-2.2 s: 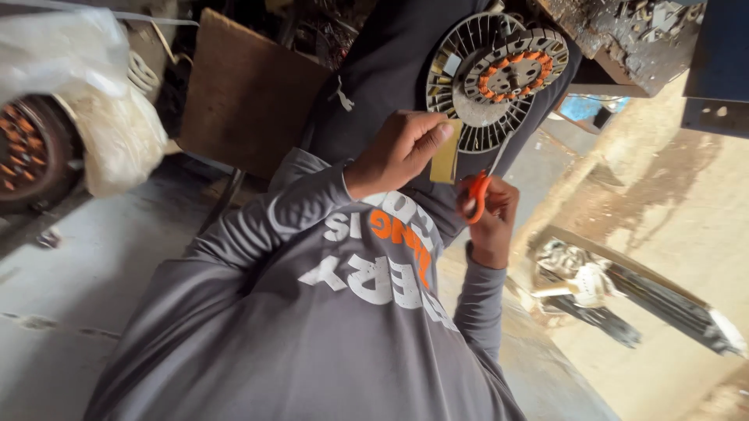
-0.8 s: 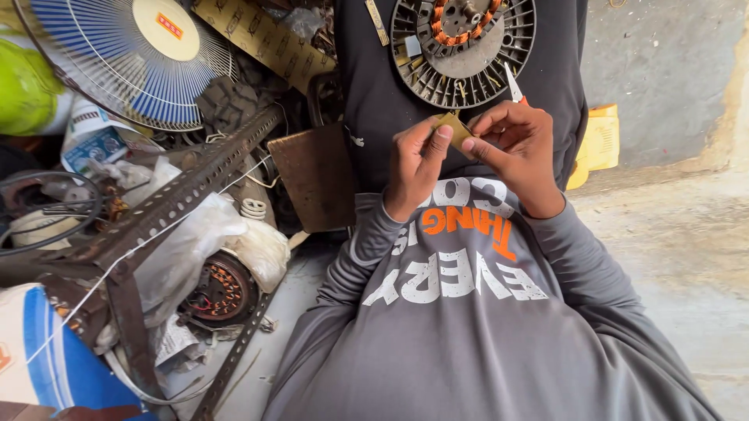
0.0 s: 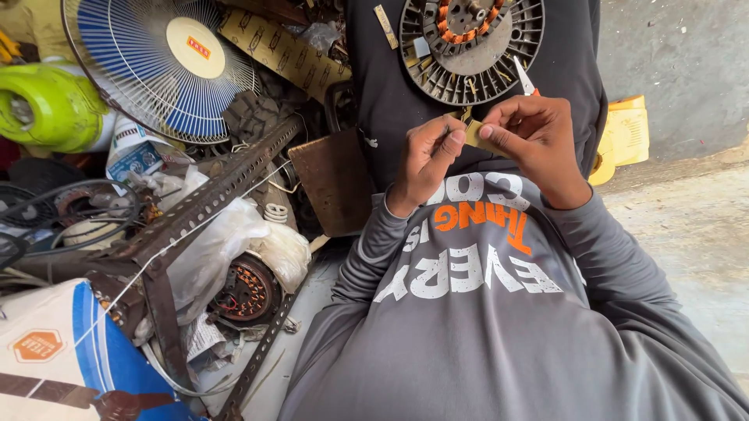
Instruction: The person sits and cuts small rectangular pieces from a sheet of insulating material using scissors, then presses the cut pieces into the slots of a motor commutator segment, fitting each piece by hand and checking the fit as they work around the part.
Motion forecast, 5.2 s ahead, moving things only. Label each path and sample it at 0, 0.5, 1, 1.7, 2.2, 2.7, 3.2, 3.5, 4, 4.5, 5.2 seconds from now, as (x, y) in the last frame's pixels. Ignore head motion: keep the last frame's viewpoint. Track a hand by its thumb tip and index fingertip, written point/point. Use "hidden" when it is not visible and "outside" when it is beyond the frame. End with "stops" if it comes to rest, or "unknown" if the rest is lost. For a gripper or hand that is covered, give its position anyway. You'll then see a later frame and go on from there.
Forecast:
orange-handled scissors: (529, 87) (529, 87) (529, 87) (520, 102) (483, 155) (467, 141) (467, 137) (466, 136) (469, 133) (487, 108) (467, 79)
tan insulating paper strip: (475, 134) (478, 152) (479, 153) (465, 116) (459, 91) (467, 95) (470, 93) (468, 92) (469, 91) (453, 85) (435, 74)
left hand: (460, 131)/(464, 144) (476, 149)/(453, 167) (470, 146)/(451, 166) (437, 123)/(431, 145) (432, 100)/(433, 122) (438, 103)/(441, 123) (441, 100)/(443, 122) (441, 100)/(442, 121) (441, 97)/(439, 121) (436, 99)/(433, 99) (429, 104)/(421, 106)
right hand: (484, 128)/(487, 126) (484, 146)/(486, 146) (482, 149)/(482, 149) (527, 122)/(529, 98) (484, 180)/(470, 159) (465, 169)/(454, 138) (465, 165)/(454, 135) (467, 162)/(455, 137) (468, 157)/(458, 140) (477, 114)/(480, 99) (484, 87)/(472, 67)

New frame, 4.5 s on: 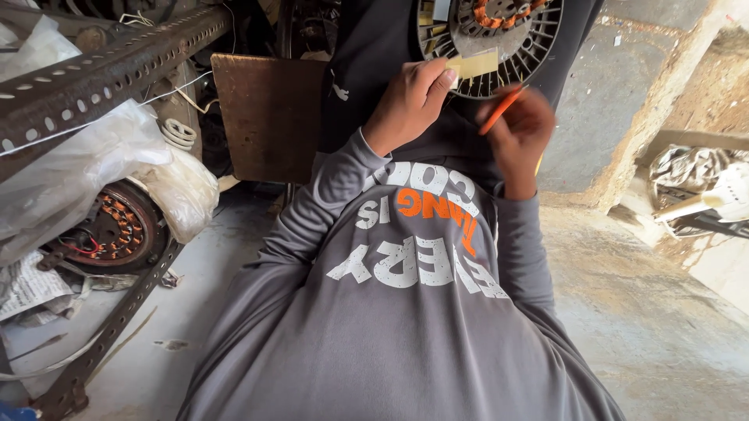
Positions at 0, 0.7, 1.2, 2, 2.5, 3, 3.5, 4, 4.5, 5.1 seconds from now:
orange-handled scissors: (504, 105) (488, 64) (471, 72) (464, 133) (472, 158) (459, 152) (461, 150) (461, 149) (466, 165) (451, 156)
tan insulating paper strip: (473, 64) (459, 43) (459, 43) (473, 96) (461, 120) (449, 121) (450, 122) (448, 121) (459, 111) (456, 113)
small tan insulating piece: hidden (451, 80) (445, 74) (435, 64) stops
left hand: (454, 71)/(445, 70) (449, 74)/(439, 72) (458, 73)/(451, 74) (455, 88)/(449, 93) (452, 109)/(441, 92) (448, 122)/(435, 101) (445, 121)/(439, 98) (446, 124)/(439, 96) (441, 110)/(415, 98) (441, 111)/(414, 105)
right hand: (488, 107)/(498, 93) (496, 81)/(498, 55) (487, 79)/(480, 54) (469, 109)/(474, 117) (448, 133)/(480, 127) (455, 131)/(466, 128) (450, 139)/(461, 130) (446, 138)/(456, 126) (461, 189)/(449, 163) (442, 184)/(431, 151)

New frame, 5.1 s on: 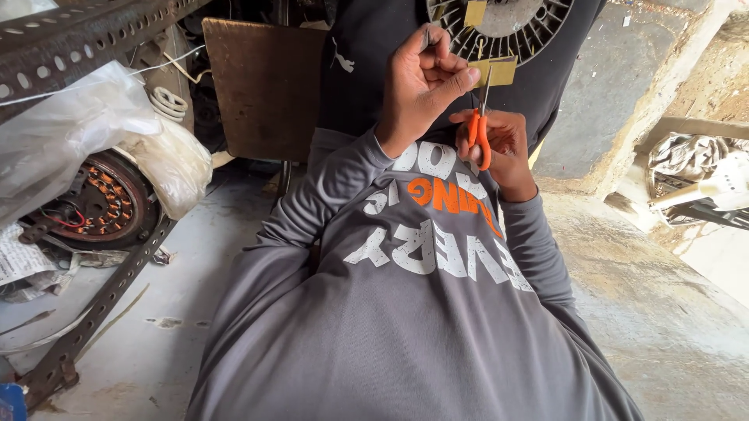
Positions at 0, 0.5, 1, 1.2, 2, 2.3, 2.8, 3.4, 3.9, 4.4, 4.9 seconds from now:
orange-handled scissors: (481, 122) (482, 120) (481, 120) (480, 118) (495, 50) (493, 48) (504, 38) (523, 73) (529, 74) (526, 88) (554, 88)
tan insulating paper strip: (491, 72) (490, 72) (489, 72) (487, 76) (471, 31) (468, 43) (464, 61) (492, 89) (494, 96) stops
left hand: (475, 71)/(445, 63) (473, 70)/(443, 66) (470, 73)/(439, 68) (470, 74)/(438, 69) (467, 28)/(459, 22) (458, 36)/(453, 40) (467, 58)/(464, 56) (486, 80)/(483, 77) (494, 93)/(489, 85) (496, 97)/(487, 81) (488, 90)/(472, 75)
right hand: (469, 152)/(455, 118) (469, 150)/(457, 118) (462, 148)/(459, 128) (463, 144)/(459, 125) (505, 76)/(509, 36) (504, 69)/(511, 34) (507, 64)/(521, 27) (499, 88)/(510, 63) (501, 93)/(513, 71) (498, 101)/(515, 80) (531, 94)/(537, 72)

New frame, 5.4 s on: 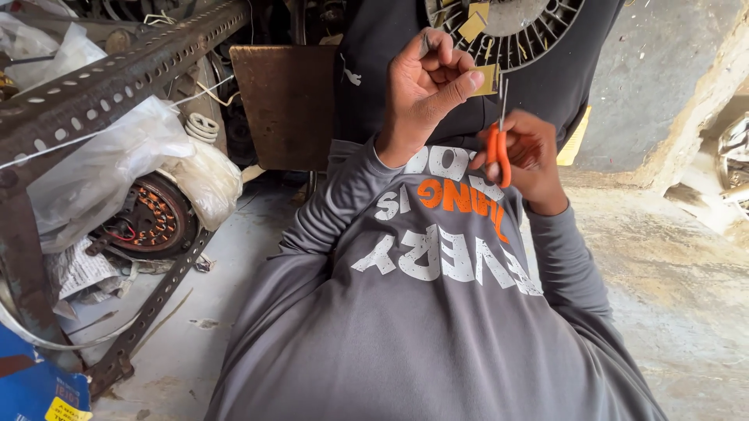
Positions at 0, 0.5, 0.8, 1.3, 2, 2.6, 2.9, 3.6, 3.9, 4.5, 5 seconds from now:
orange-handled scissors: (499, 138) (491, 134) (487, 131) (487, 128) (484, 125) (487, 119) (533, 77) (550, 64) (532, 96) (545, 90) (545, 90)
tan insulating paper strip: (486, 80) (476, 75) (476, 78) (475, 76) (470, 76) (468, 80) (458, 60) (472, 53) (491, 87) (500, 139) (494, 157)
left hand: (477, 77)/(448, 68) (469, 74)/(438, 69) (469, 75)/(438, 70) (468, 73)/(435, 70) (463, 74)/(427, 74) (464, 75)/(428, 73) (455, 53)/(444, 51) (473, 47)/(473, 38) (484, 84)/(488, 76) (488, 146)/(484, 132) (497, 155)/(493, 147)
right hand: (486, 165)/(498, 129) (477, 165)/(479, 137) (473, 160)/(474, 134) (472, 159)/(475, 132) (469, 155)/(471, 134) (476, 150)/(474, 125) (509, 77)/(537, 60) (534, 85)/(552, 87) (525, 120)/(535, 119) (507, 139)/(512, 120) (512, 147)/(504, 140)

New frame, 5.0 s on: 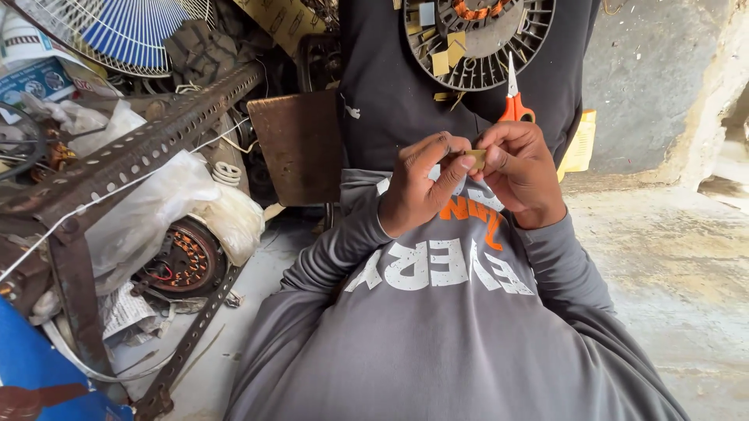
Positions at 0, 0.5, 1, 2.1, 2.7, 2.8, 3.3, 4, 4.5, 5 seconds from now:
tan insulating paper strip: (474, 159) (480, 165) (484, 176) (486, 189) (490, 188) (488, 188) (485, 186) (485, 168) (475, 160) (466, 157)
left hand: (472, 156)/(469, 149) (476, 165)/(472, 156) (481, 174)/(480, 167) (483, 183)/(480, 176) (489, 184)/(487, 178) (486, 183)/(485, 177) (486, 188)/(483, 177) (483, 168)/(479, 168) (476, 159)/(471, 159) (462, 131)/(460, 146)
right hand: (492, 149)/(485, 143) (488, 165)/(482, 160) (493, 178)/(488, 172) (493, 189)/(487, 182) (496, 190)/(490, 184) (495, 188)/(491, 182) (490, 184)/(489, 184) (491, 173)/(484, 171) (477, 160)/(477, 163) (463, 170)/(468, 163)

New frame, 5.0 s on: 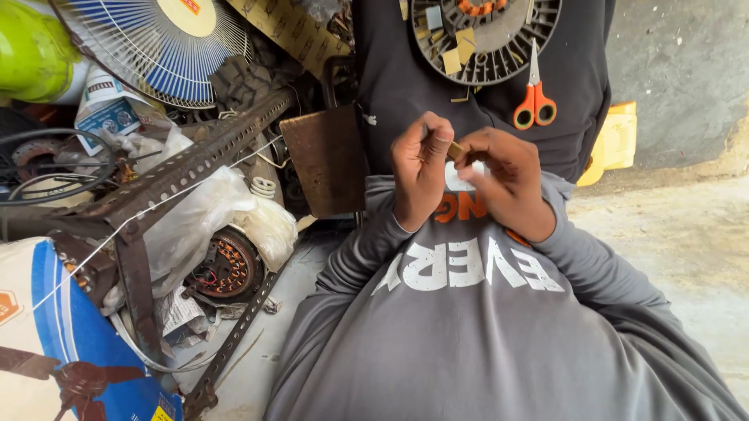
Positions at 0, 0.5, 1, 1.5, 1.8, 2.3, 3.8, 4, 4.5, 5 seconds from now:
tan insulating paper strip: (455, 150) (458, 147) (457, 157) (464, 162) (468, 163) (471, 167) (467, 162) (465, 159) (461, 148) (457, 138)
left hand: (447, 126)/(450, 140) (457, 151)/(447, 158) (451, 154)/(448, 159) (457, 162)/(455, 156) (460, 168)/(461, 153) (457, 169)/(464, 156) (461, 159)/(459, 157) (460, 154)/(460, 155) (465, 148)/(453, 149) (413, 119)/(421, 152)
right hand: (455, 162)/(458, 155) (465, 148)/(464, 137) (464, 155)/(462, 150) (477, 161)/(471, 152) (477, 166)/(473, 158) (477, 170)/(476, 165) (473, 165)/(466, 161) (472, 164)/(468, 156) (461, 150)/(468, 150) (456, 133)/(460, 134)

